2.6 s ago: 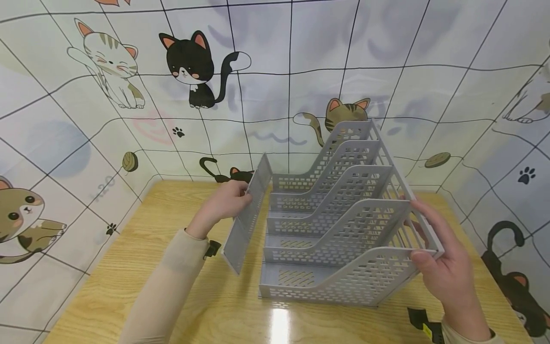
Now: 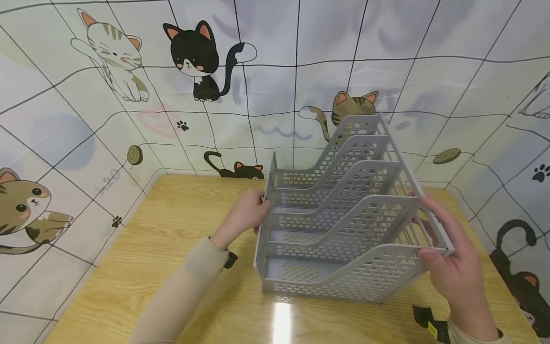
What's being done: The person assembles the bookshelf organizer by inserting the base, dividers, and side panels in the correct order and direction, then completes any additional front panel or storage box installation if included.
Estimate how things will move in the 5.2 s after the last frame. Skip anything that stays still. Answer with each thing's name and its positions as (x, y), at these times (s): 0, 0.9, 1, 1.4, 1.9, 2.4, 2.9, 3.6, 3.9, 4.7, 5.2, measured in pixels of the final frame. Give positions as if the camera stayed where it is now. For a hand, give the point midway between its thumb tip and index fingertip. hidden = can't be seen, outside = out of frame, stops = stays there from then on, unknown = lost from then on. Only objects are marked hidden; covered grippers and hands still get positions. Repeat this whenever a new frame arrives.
gray slotted file organizer: (347, 224) (347, 224) (347, 224) (346, 225) (346, 224) (344, 224) (344, 225) (343, 225) (343, 226) (344, 224) (335, 225)
long gray front panel: (266, 216) (269, 219) (269, 219) (270, 224) (269, 226) (270, 231) (270, 231) (270, 230) (270, 230) (271, 234) (273, 251)
left hand: (274, 204) (277, 208) (277, 208) (277, 220) (275, 185) (277, 186) (276, 189) (275, 180) (279, 172) (274, 177) (264, 193)
right hand: (424, 219) (423, 218) (423, 218) (424, 220) (424, 219) (425, 219) (424, 219) (423, 220) (420, 225) (433, 219) (440, 209)

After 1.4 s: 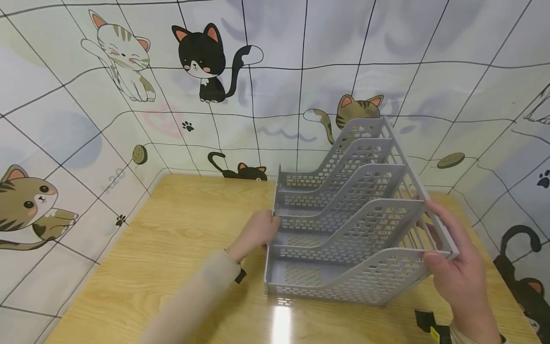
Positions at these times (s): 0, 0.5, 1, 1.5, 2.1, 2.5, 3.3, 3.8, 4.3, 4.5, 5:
gray slotted file organizer: (351, 226) (351, 225) (349, 226) (349, 227) (348, 227) (348, 228) (348, 226) (339, 227) (326, 226) (316, 221) hidden
long gray front panel: (273, 226) (273, 227) (273, 232) (273, 232) (273, 231) (273, 231) (274, 236) (275, 252) (281, 276) (286, 279) hidden
left hand: (281, 221) (279, 187) (280, 188) (280, 190) (279, 182) (283, 174) (278, 179) (268, 194) (246, 215) (242, 225) unknown
right hand: (429, 223) (429, 222) (430, 222) (429, 222) (428, 223) (425, 228) (438, 222) (445, 212) (419, 218) (395, 218) unknown

